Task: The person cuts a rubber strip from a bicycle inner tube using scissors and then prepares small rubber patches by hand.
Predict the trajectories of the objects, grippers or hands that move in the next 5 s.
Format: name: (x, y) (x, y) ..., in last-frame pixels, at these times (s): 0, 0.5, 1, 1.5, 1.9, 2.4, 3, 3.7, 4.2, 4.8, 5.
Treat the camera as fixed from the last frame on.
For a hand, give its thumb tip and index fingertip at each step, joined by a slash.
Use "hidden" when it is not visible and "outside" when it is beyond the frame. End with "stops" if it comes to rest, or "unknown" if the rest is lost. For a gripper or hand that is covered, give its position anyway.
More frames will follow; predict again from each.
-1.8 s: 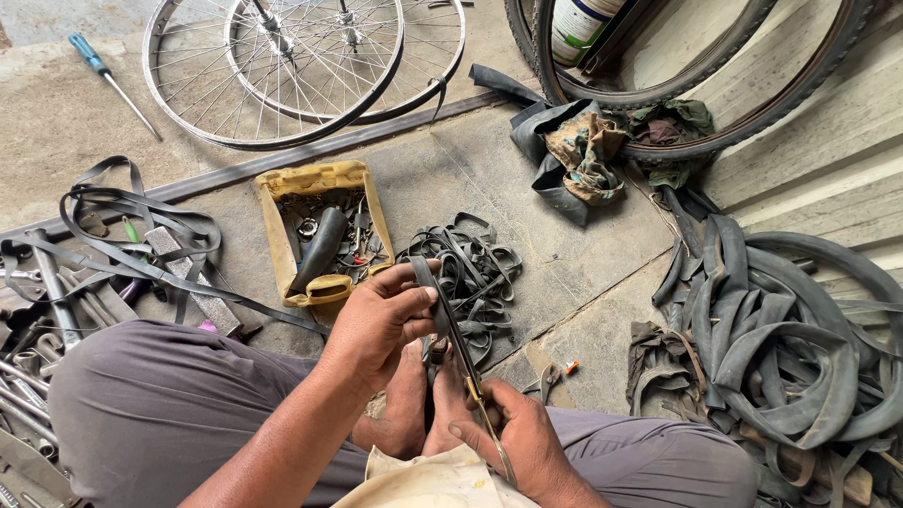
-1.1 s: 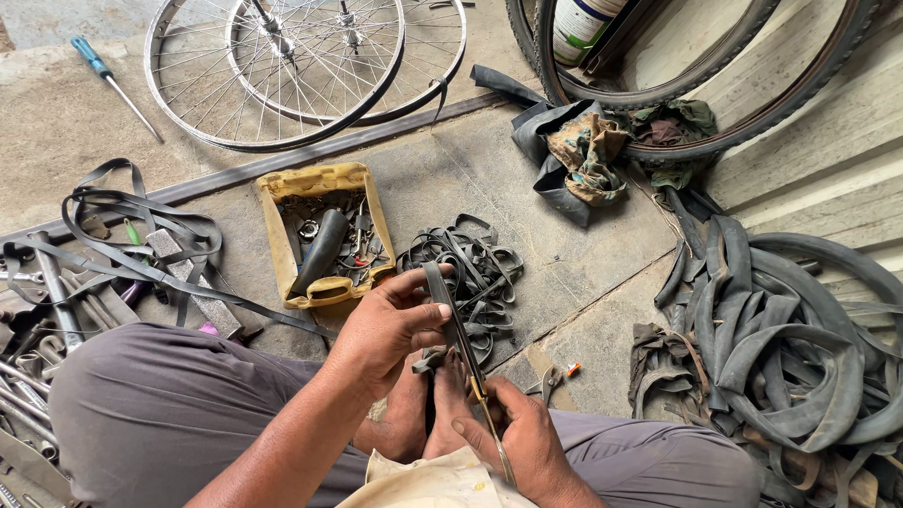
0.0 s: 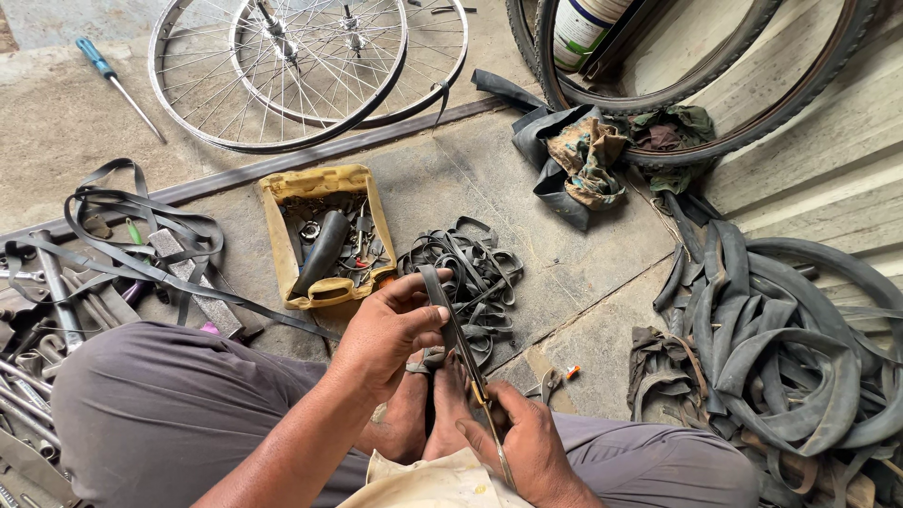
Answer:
dark rubber strip: (436, 292) (420, 281) (433, 292) (428, 286) (429, 286) (427, 283) (434, 288) (439, 290) (424, 280) (432, 292) (430, 291)
left hand: (445, 314)/(447, 277) (426, 294)/(432, 273) (442, 314)/(445, 278) (440, 309)/(444, 277) (443, 313)/(447, 276) (436, 308)/(440, 275) (444, 313)/(447, 280) (445, 314)/(447, 289) (429, 298)/(425, 283) (440, 308)/(432, 300) (434, 302)/(428, 300)

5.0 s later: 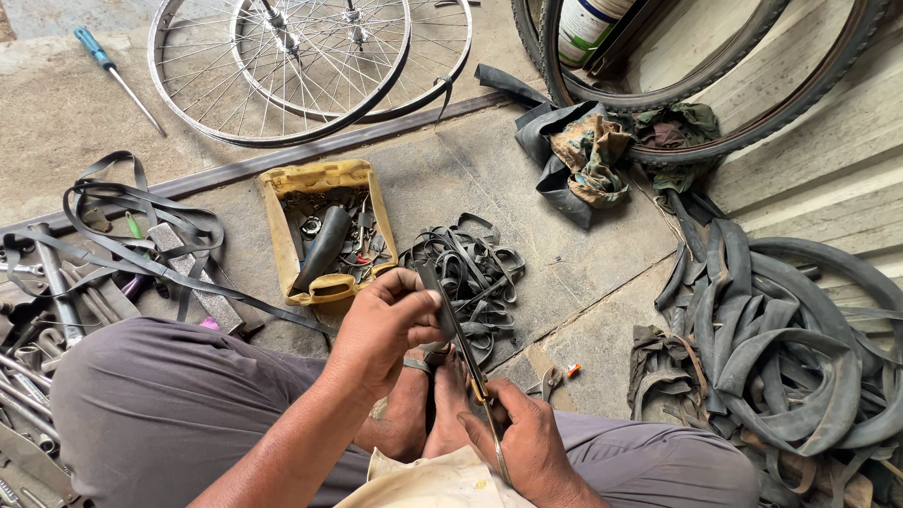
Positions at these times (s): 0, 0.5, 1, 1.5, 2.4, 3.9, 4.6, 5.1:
scissors with brass handles: (480, 385) (481, 385) (483, 386) (480, 384) (471, 386) (504, 321) (619, 348) (611, 351)
dark rubber strip: (432, 288) (445, 298) (443, 315) (448, 315) (434, 318) (461, 352) (407, 347) (401, 349)
left hand: (436, 298)/(430, 296) (449, 308)/(443, 313) (445, 299)/(442, 299) (451, 314)/(451, 321) (442, 319)/(439, 330) (461, 350)/(456, 355) (406, 335)/(408, 339) (379, 333)/(378, 336)
right hand: (464, 421)/(480, 390) (465, 420)/(480, 387) (465, 421)/(482, 394) (458, 425)/(472, 400) (455, 430)/(472, 404) (482, 358)/(494, 327) (592, 367)/(629, 366) (602, 349)/(619, 332)

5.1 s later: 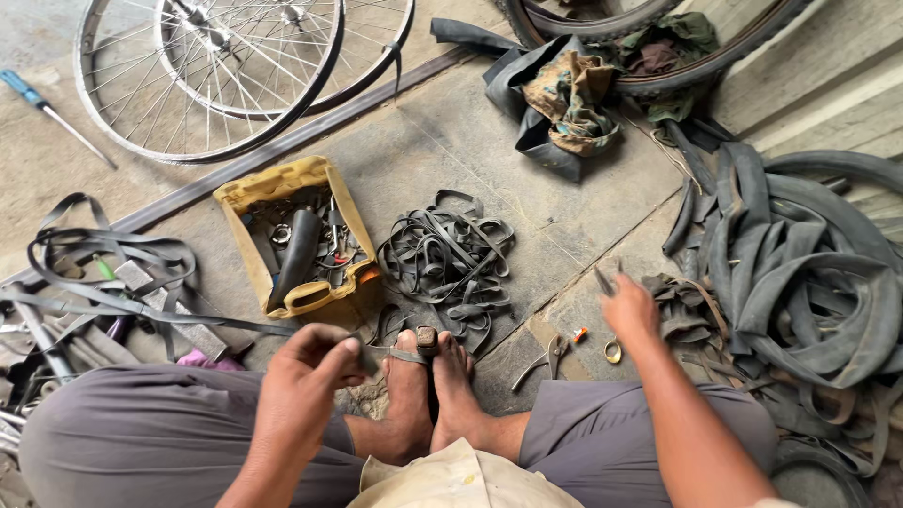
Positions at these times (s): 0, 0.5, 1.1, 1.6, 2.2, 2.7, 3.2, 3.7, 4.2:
dark rubber strip: (378, 351) (454, 312) (549, 312) (656, 260) (528, 291) (499, 293) (500, 305) (506, 297) (488, 310)
long grey rubber strip: (176, 319) (176, 319) (176, 319) (176, 319) (188, 312) (203, 309) (189, 319) (180, 319) (175, 326)
left hand: (351, 340)/(352, 342) (457, 342)/(448, 290) (395, 394)/(382, 412) (362, 364)/(354, 361) (393, 298)/(392, 292) (431, 290)/(425, 298) (459, 327)/(452, 322) (457, 321)/(458, 328) (457, 325)/(463, 336)
right hand: (604, 302)/(620, 281) (462, 316)/(455, 319) (750, 214)/(754, 228) (660, 194)/(666, 193) (534, 307)/(539, 301) (507, 296)/(497, 297) (513, 310)/(508, 304) (518, 306)/(509, 301) (502, 309)/(497, 292)

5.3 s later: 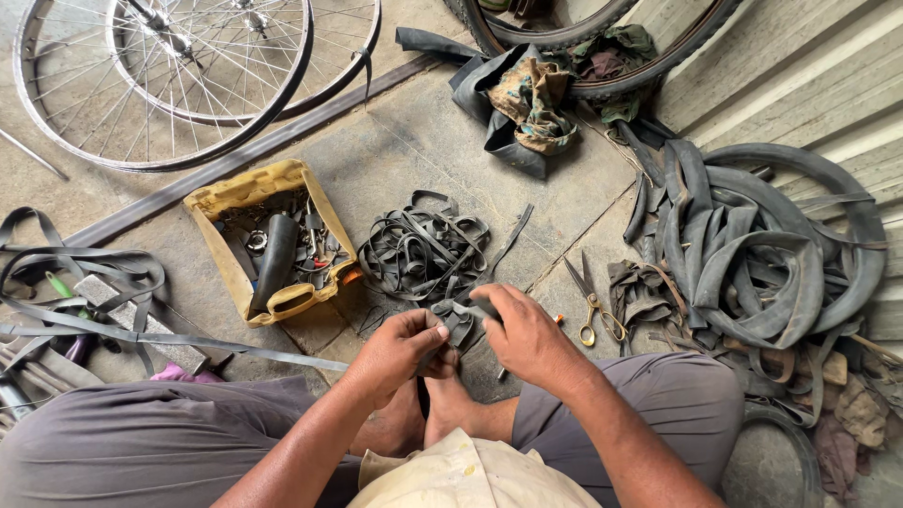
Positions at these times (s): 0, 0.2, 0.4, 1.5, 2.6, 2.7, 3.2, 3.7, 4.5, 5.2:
dark rubber strip: (474, 309) (470, 319) (477, 305) (452, 310) (441, 306) (445, 301) (434, 289) (422, 296) (433, 301) (432, 303)
left hand: (445, 326)/(446, 339) (447, 328)/(446, 337) (456, 328)/(456, 338) (443, 319)/(439, 330) (442, 317)/(425, 300) (442, 313)/(433, 279) (416, 304)/(423, 311) (419, 307)/(428, 317) (428, 313)/(435, 327) (429, 312)/(436, 325)
right hand: (488, 321)/(477, 294) (497, 313)/(472, 280) (483, 295)/(475, 276) (458, 320)/(441, 310) (454, 308)/(443, 306) (452, 301)/(441, 297) (447, 281)/(435, 278) (439, 280)/(429, 302) (429, 305)/(429, 306) (437, 301)/(434, 293)

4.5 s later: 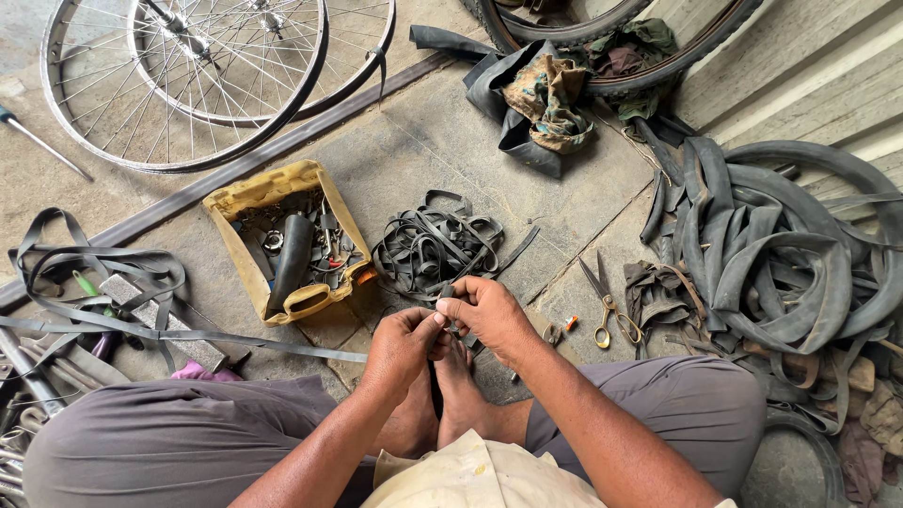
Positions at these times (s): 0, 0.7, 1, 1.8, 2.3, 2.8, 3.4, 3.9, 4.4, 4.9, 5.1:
dark rubber strip: (446, 301) (445, 303) (446, 304) (451, 299) (452, 301) (453, 299) (443, 300) (412, 289) (432, 298) (413, 300) (395, 313)
sandpaper-wrapped wooden block: (414, 356) (414, 356) (414, 356) (414, 356) (414, 356) (414, 356) (414, 356) (414, 356) (414, 356) (414, 356) (440, 354)
left hand: (441, 313)/(448, 327) (442, 312)/(448, 325) (443, 314)/(450, 325) (443, 317)/(451, 324) (444, 317)/(453, 324) (444, 315)/(451, 324) (440, 309)/(440, 304) (403, 275)/(431, 274) (433, 312)/(434, 325) (405, 298)/(414, 305) (377, 285)/(385, 290)
right hand: (442, 305)/(442, 306) (450, 301)/(447, 293) (452, 297)/(451, 295) (459, 289)/(454, 276) (461, 288)/(457, 275) (469, 284)/(456, 275) (444, 301)/(446, 271) (412, 296)/(408, 264) (437, 295)/(432, 276) (421, 317)/(424, 293) (426, 340)/(430, 315)

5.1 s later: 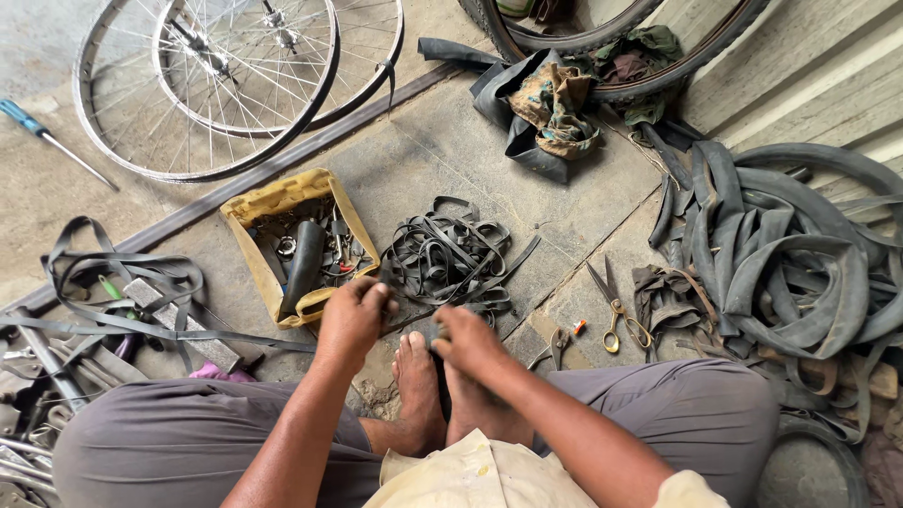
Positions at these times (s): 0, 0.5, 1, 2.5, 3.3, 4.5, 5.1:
dark rubber strip: (402, 313) (431, 301) (448, 320) (463, 320) (473, 322) (485, 338) (466, 328)
long grey rubber strip: (183, 336) (195, 325) (212, 322) (210, 333) (199, 326) (197, 337) (203, 332)
sandpaper-wrapped wooden block: (439, 350) (598, 275) (563, 337) (501, 358) (505, 363) (535, 294) (504, 388)
left hand: (384, 286)/(392, 291) (416, 287)/(420, 292) (444, 332)/(448, 295) (470, 339)/(472, 330) (474, 340)/(479, 334) stops
right hand: (433, 340)/(437, 316) (601, 314)/(610, 299) (552, 362)/(531, 314) (479, 347)/(505, 291) (495, 353)/(524, 290) (521, 276)/(555, 242) (483, 370)/(504, 305)

